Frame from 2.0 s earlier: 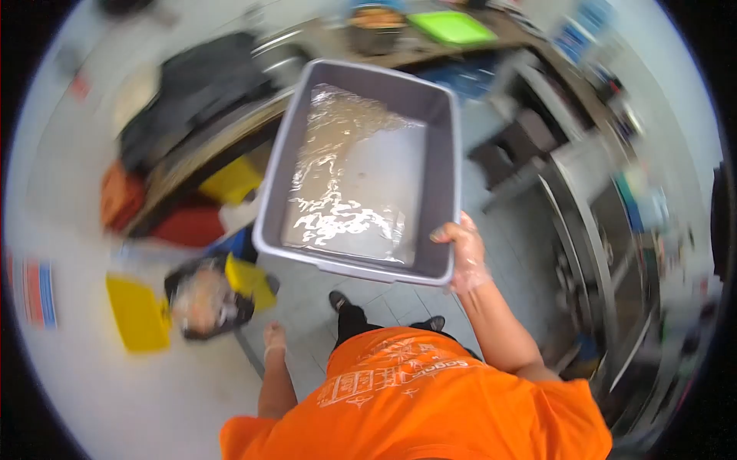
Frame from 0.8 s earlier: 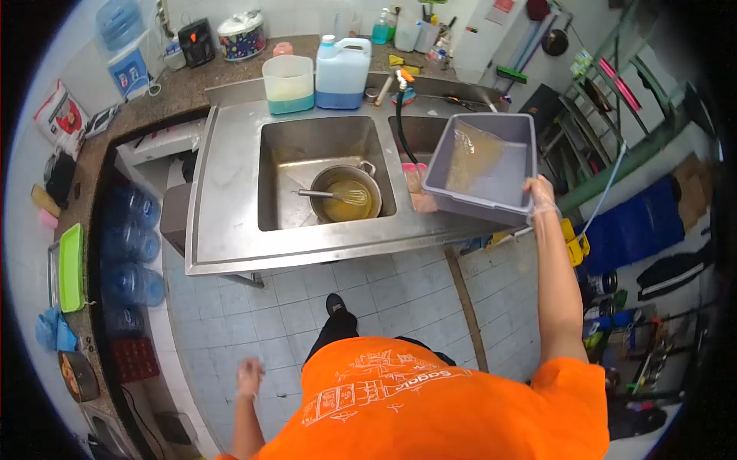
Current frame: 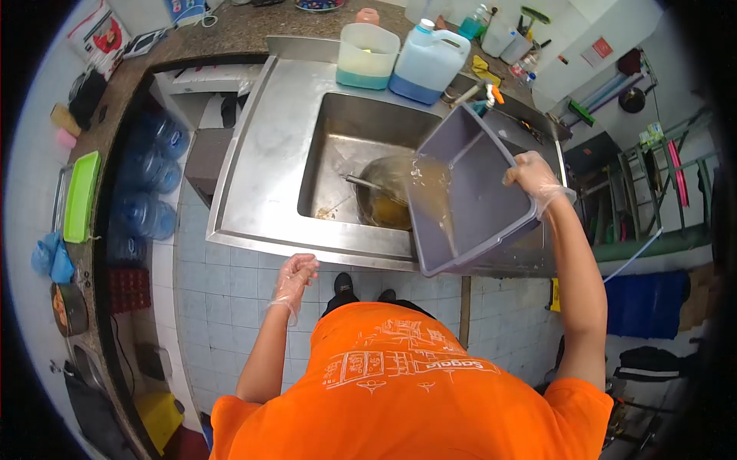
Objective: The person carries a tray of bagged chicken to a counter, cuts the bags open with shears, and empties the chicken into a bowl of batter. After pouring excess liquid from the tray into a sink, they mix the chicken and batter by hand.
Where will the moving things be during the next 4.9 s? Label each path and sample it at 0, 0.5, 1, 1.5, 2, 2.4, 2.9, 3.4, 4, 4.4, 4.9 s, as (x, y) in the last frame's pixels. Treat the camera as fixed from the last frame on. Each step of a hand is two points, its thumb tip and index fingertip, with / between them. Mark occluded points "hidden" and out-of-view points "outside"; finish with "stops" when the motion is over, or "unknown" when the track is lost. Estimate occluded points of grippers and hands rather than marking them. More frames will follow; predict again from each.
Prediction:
gray plastic tub: (472, 193) (433, 140) (550, 212) (560, 218) hidden hidden hidden hidden hidden hidden hidden
black-handled kitchen shears: hidden hidden hidden hidden (84, 283) (84, 283) (83, 279) (76, 258) (62, 268) stops
left hand: (316, 265)/(314, 258) (311, 263)/(308, 257) (277, 275)/(272, 270) (267, 339)/(261, 335) (236, 413)/(252, 406) (138, 372)/(143, 368) (58, 326)/(60, 328) (52, 311)/(55, 317) (55, 300)/(65, 300) (53, 290)/(60, 300) (66, 308)/(70, 325)
right hand: (506, 179)/(513, 177) (437, 179)/(453, 175) (581, 226)/(578, 229) (538, 191)/(524, 184) (343, 190)/(325, 178) (147, 262)/(153, 246) (80, 283)/(74, 277) (66, 267)/(62, 258) (51, 302)/(50, 291) (55, 304)/(57, 301) (68, 317)/(71, 317)

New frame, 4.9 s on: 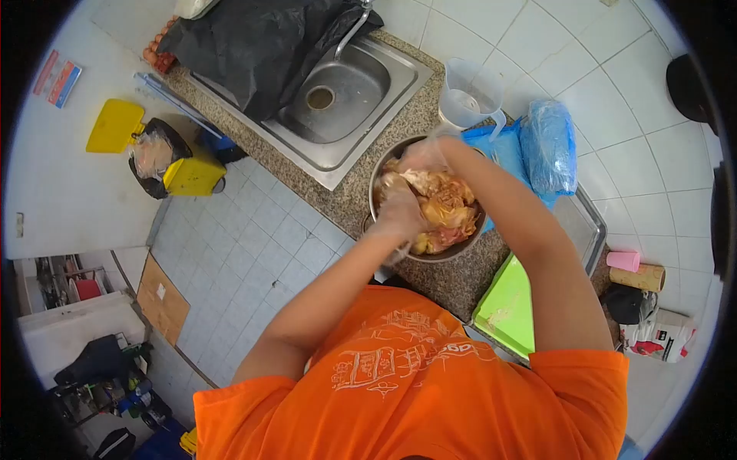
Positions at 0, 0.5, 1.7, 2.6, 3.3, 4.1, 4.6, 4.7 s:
left hand: (425, 213)/(398, 180) (441, 160)/(433, 170) (426, 142)/(436, 156) (408, 185)/(404, 185) (413, 143)/(424, 157) (401, 238)/(401, 229) (406, 198)/(404, 198) (415, 190)/(413, 194)
right hand: (415, 181)/(415, 174) (429, 242)/(437, 232) (420, 164)/(420, 165) (438, 204)/(436, 196) (420, 148)/(420, 157) (444, 229)/(445, 217) (443, 203)/(444, 191) (437, 197)/(441, 181)

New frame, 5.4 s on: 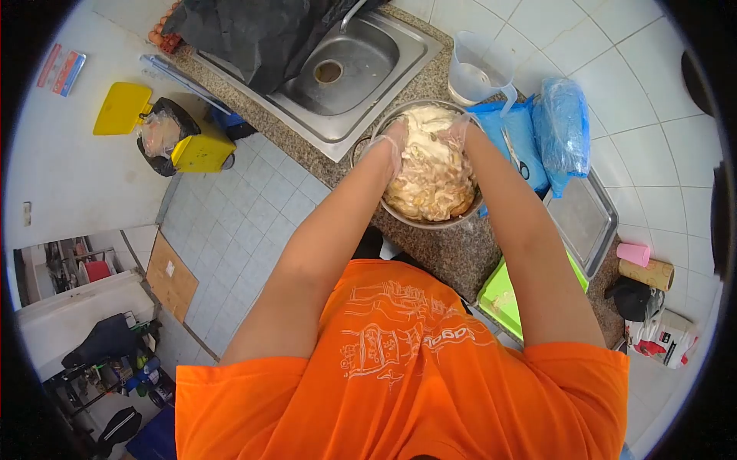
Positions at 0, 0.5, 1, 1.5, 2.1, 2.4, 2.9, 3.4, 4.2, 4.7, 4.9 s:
left hand: (408, 119)/(418, 130) (413, 194)/(414, 178) (410, 165)/(408, 155) (412, 163)/(411, 169) (424, 154)/(418, 155) (420, 200)/(410, 194) (404, 178)/(405, 164) (414, 198)/(421, 175) (428, 167)/(424, 170) (418, 137)/(419, 145) (410, 129)/(420, 141)
right hand: (426, 141)/(432, 133) (458, 198)/(454, 186) (437, 175)/(443, 169) (445, 152)/(448, 147) (448, 157)/(447, 155) (462, 198)/(460, 187) (429, 168)/(432, 159) (450, 200)/(449, 198) (452, 186)/(449, 161) (435, 146)/(433, 141) (431, 142)/(426, 140)

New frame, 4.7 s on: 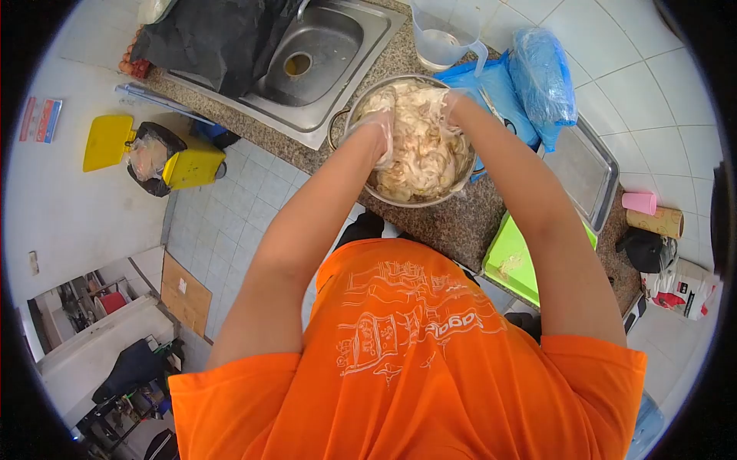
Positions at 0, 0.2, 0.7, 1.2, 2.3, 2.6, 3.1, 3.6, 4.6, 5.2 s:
batter-covered plastic gloves: hidden hidden hidden hidden hidden hidden hidden hidden (423, 128) (408, 120)
left hand: (393, 110)/(396, 118) (383, 104)/(397, 115) (397, 178)/(399, 154) (408, 146)/(405, 141) (415, 161)/(408, 134) (428, 165)/(419, 134) (424, 159)/(402, 134) (423, 145)/(412, 128) (389, 66)/(397, 81) (414, 95)/(421, 90)
right hand: (410, 115)/(409, 112) (406, 113)/(401, 111) (443, 166)/(438, 161) (422, 137)/(419, 128) (429, 153)/(419, 150) (410, 133)/(404, 129) (412, 140)/(414, 138) (401, 132)/(396, 132) (463, 173)/(460, 143) (432, 132)/(442, 105)

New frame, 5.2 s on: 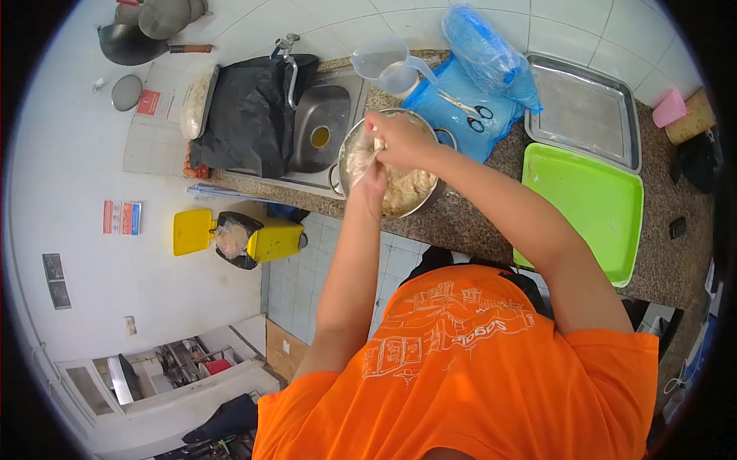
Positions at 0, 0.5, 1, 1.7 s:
batter-covered plastic gloves: (366, 152) (345, 147) (283, 173) (215, 249)
left hand: (366, 131)/(375, 123) (306, 207)/(308, 200) (289, 331)/(290, 329) (328, 385)/(330, 386)
right hand: (377, 153)/(372, 130) (356, 127)/(348, 101) (270, 149)/(266, 131) (207, 237)/(205, 233)

